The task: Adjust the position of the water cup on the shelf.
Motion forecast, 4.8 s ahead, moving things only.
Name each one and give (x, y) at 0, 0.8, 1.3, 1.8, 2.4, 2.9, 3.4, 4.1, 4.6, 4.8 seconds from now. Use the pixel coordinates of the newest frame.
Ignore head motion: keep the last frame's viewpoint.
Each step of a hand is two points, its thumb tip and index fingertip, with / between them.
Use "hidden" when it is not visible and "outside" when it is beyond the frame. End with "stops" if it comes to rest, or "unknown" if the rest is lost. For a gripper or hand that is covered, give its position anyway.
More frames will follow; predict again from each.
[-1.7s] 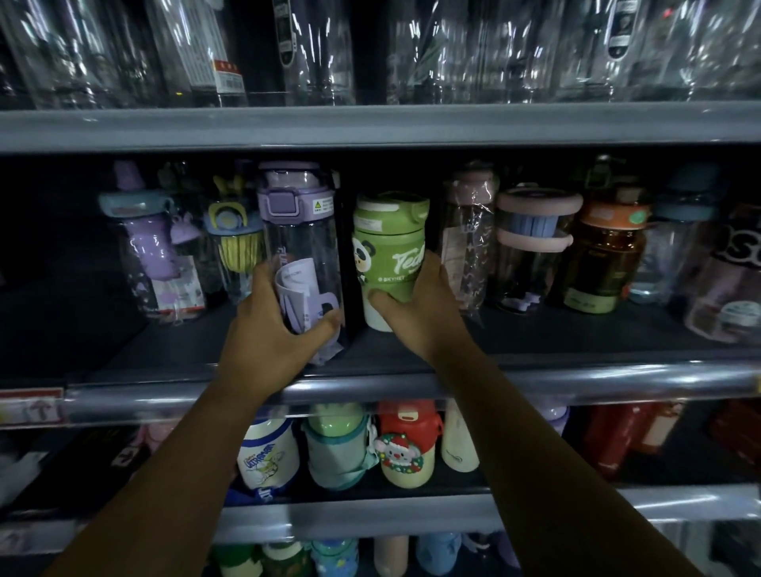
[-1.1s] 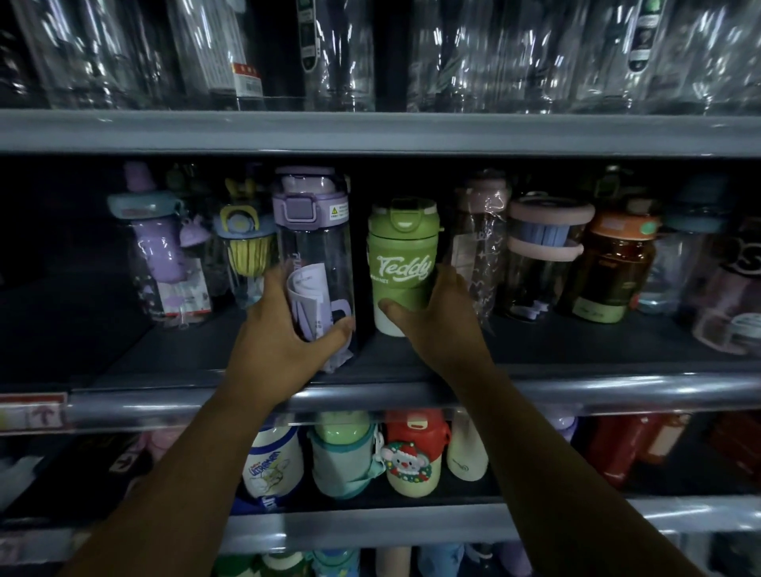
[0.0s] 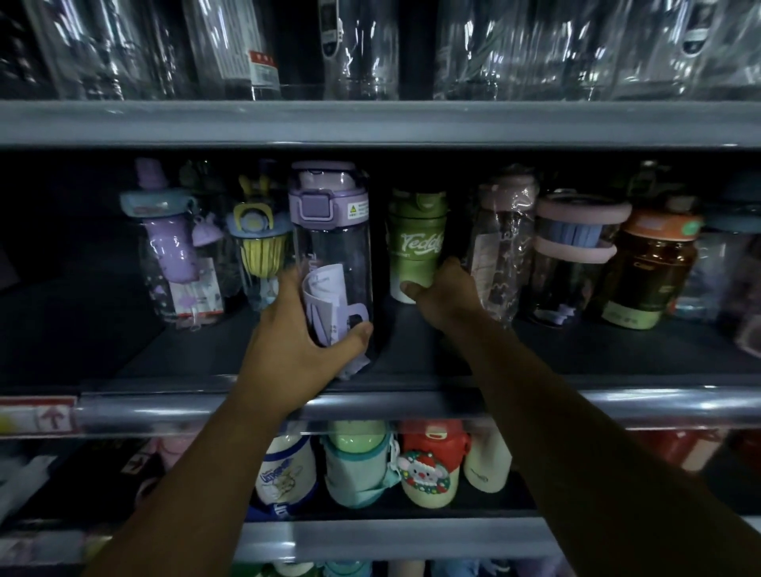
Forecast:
clear bottle with purple lid: (333, 264) (417, 262) (430, 248) (427, 245) (426, 245) (457, 169) stops
green Teddy cup: (416, 245) (444, 219) hidden hidden hidden hidden hidden hidden hidden hidden
pink Honey Baby bottle: (502, 246) (502, 246) (502, 246) (502, 246) (502, 246) (502, 246) (506, 237) (490, 265) (459, 274) (462, 275)
left hand: (370, 328)/(313, 264) (384, 332)/(362, 292) (364, 331)/(364, 330) (363, 332)/(363, 334) (360, 330)/(359, 331) (378, 331)/(371, 328) (420, 317)/(412, 326) (441, 323)/(428, 312) (437, 322)/(421, 298) (430, 323)/(422, 298)
right hand: (406, 282)/(439, 266) (386, 298)/(407, 276) (408, 274)/(436, 244) (410, 266)/(435, 241) (406, 279)/(432, 246) (490, 295)/(504, 281) (468, 271)/(520, 250) (451, 306)/(481, 285) (495, 316)/(479, 300) (493, 303)/(478, 285)

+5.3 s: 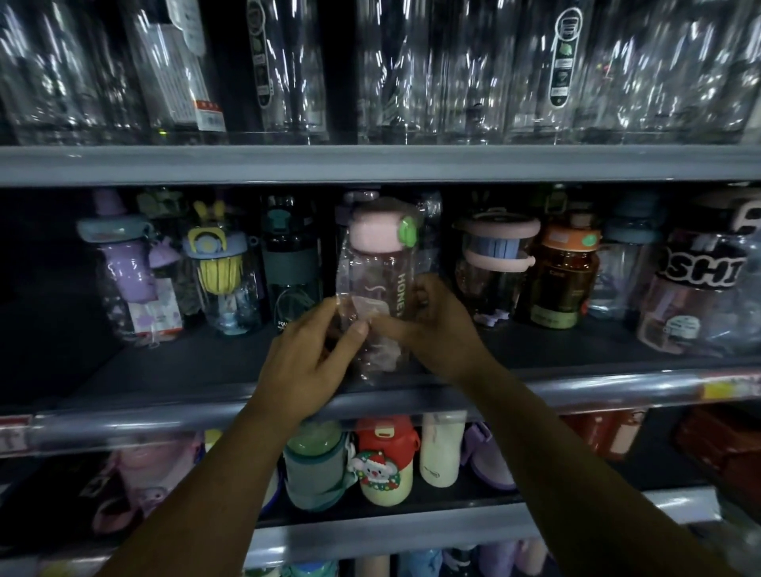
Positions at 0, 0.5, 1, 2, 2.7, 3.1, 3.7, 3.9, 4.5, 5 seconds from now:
pink Honey Baby bottle: (378, 285) (367, 286) (367, 284) (370, 282) (371, 284) (374, 282) (378, 278) (375, 277) (387, 283) (424, 263)
blue bottle with red button: (429, 236) (429, 236) (429, 236) (427, 250) (432, 261) (432, 258) (426, 250) (425, 246) (433, 242) hidden
left hand: (361, 319)/(360, 305) (385, 345)/(348, 291) (392, 342)/(348, 289) (392, 342)/(346, 291) (391, 342)/(344, 292) (392, 341)/(344, 293) (388, 344)/(347, 296) (389, 343)/(345, 290) (387, 343)/(349, 295) (389, 332)/(374, 305)
right hand: (365, 317)/(389, 302) (368, 310)/(377, 296) (412, 273)/(425, 293) (416, 298)/(446, 285) (422, 314)/(437, 305) (416, 286)/(433, 286) (420, 277)/(437, 279) (417, 279)/(436, 279) (361, 298)/(373, 287) (416, 298)/(432, 287)

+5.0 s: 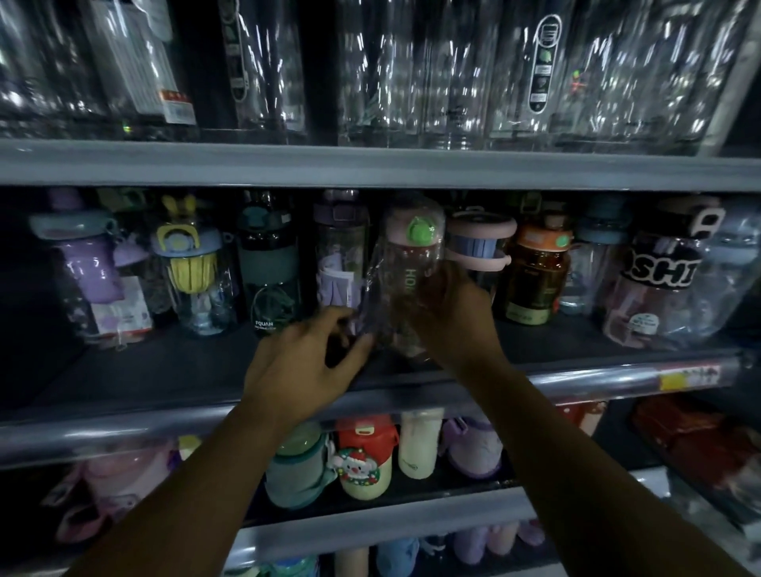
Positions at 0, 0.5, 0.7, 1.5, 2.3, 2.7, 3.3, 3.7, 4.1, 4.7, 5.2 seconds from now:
pink Honey Baby bottle: (409, 276) (417, 262) (415, 259) (423, 216) stops
pink-lidded cup with blue infuser: (478, 259) (478, 259) (478, 259) (478, 259) (483, 275) (483, 297) (473, 297) (475, 299) (455, 301) (434, 297) (436, 297)
bunny-ear bottle with green infuser: hidden hidden hidden hidden hidden (504, 219) (504, 219) (504, 219) (504, 219) (468, 241) (489, 246)
left hand: (370, 334)/(354, 305) (395, 315)/(387, 318) (389, 316)/(381, 320) (433, 309)/(420, 315) (433, 317)/(428, 321) (461, 309)/(439, 310) (438, 309)/(426, 284) (463, 310)/(427, 275) (490, 331)/(415, 257) (466, 327)/(392, 259) (467, 326)/(395, 260)
right hand: (396, 299)/(413, 288) (406, 283)/(417, 265) (405, 309)/(413, 297) (465, 288)/(475, 282) (467, 306)/(492, 292) (465, 339)/(478, 308) (503, 323)/(493, 301) (501, 325)/(497, 298) (490, 316)/(484, 301) (446, 276)/(465, 268) (453, 287)/(473, 271)

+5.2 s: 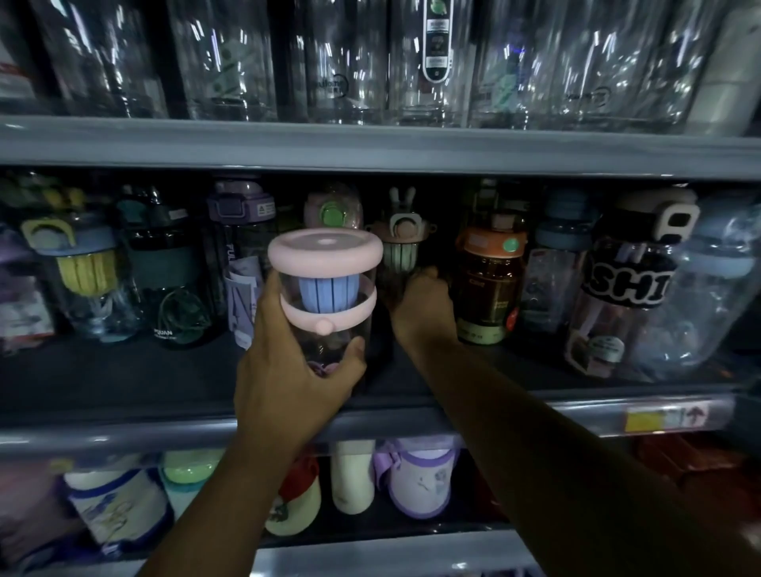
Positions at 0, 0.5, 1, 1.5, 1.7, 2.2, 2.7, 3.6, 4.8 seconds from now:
pink-lidded cup with blue infuser: (327, 309) (327, 310) (348, 316) (363, 321) (396, 317) (417, 294) (410, 289) (421, 278) (421, 278)
bunny-ear bottle with green infuser: (403, 250) (402, 248) (405, 201) stops
amber bottle with orange lid: (487, 281) (487, 281) (487, 281) (487, 281) (487, 281) (487, 281) (487, 281) (487, 281) (514, 291)
left hand: (361, 346)/(284, 263) (361, 349)/(289, 265) (376, 343)/(309, 263) (378, 364)/(317, 261) (377, 360)/(344, 281) (372, 355)/(350, 372) (374, 352)/(351, 370) (369, 352)/(350, 364) (488, 343)/(456, 308)
right hand: (396, 296)/(422, 279) (400, 298)/(417, 287) (399, 300)/(398, 291) (346, 346)/(382, 297) (384, 338)/(418, 298) (402, 336)/(432, 303) (399, 326)/(430, 298) (431, 331)/(447, 299) (493, 331)/(530, 287)

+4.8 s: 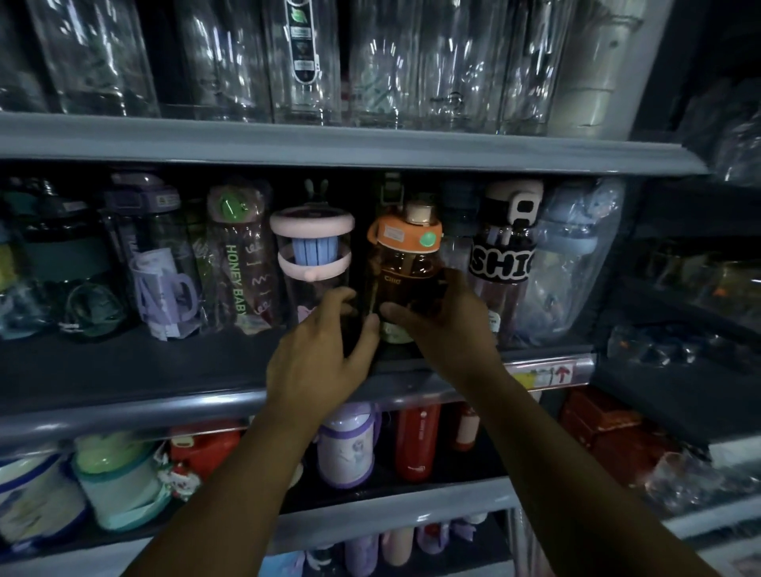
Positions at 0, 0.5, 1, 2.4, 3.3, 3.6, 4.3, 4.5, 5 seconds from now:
amber bottle with orange lid: (404, 272) (351, 284) (298, 292) (301, 299) (313, 292) (376, 278) (390, 268) stops
dark green bottle with lid latch: (391, 194) (391, 194) (389, 235) (382, 232) (380, 191) stops
left hand: (376, 319)/(354, 290) (394, 337)/(337, 265) (336, 337)/(283, 269) (340, 356)/(287, 278) (338, 355)/(294, 269) (346, 359)/(331, 295) (341, 340)/(322, 355) (340, 340)/(320, 355) (411, 339)/(401, 340)
right hand: (385, 309)/(422, 269) (369, 355)/(378, 266) (374, 290)/(388, 276) (371, 279)/(385, 280) (299, 345)/(323, 285) (360, 313)/(385, 269) (375, 285)/(410, 254) (373, 287)/(405, 253) (496, 309)/(504, 305)

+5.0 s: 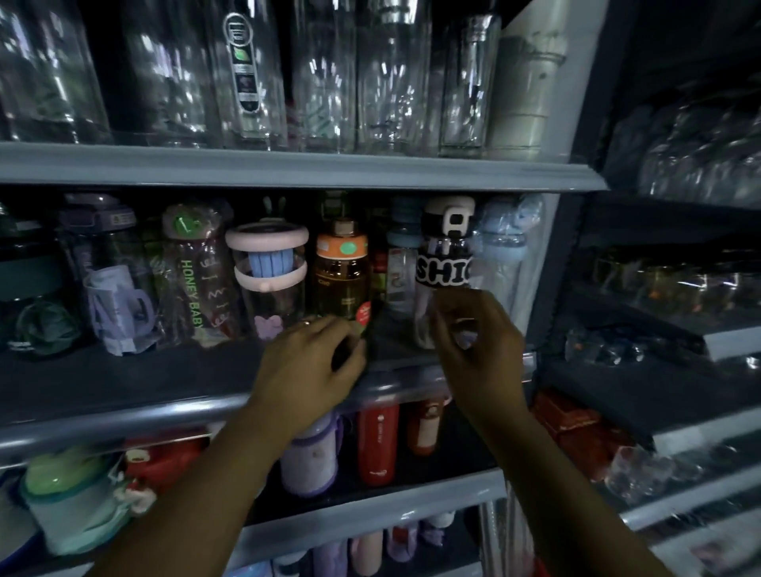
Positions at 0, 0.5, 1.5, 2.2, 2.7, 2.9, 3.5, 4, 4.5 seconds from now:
clear pink bottle with black lettered band: (446, 271) (442, 270) (462, 282) (235, 334) outside outside outside outside outside
light blue bottle in plastic wrap: (503, 262) (503, 267) (527, 293) (376, 331) outside outside outside outside outside
left hand: (360, 343)/(353, 345) (464, 312)/(424, 285) (474, 315)/(457, 307) (282, 394)/(249, 378) outside outside outside outside outside
right hand: (434, 312)/(440, 308) (478, 297)/(495, 284) (523, 296)/(520, 284) (365, 369)/(376, 329) outside outside outside outside outside

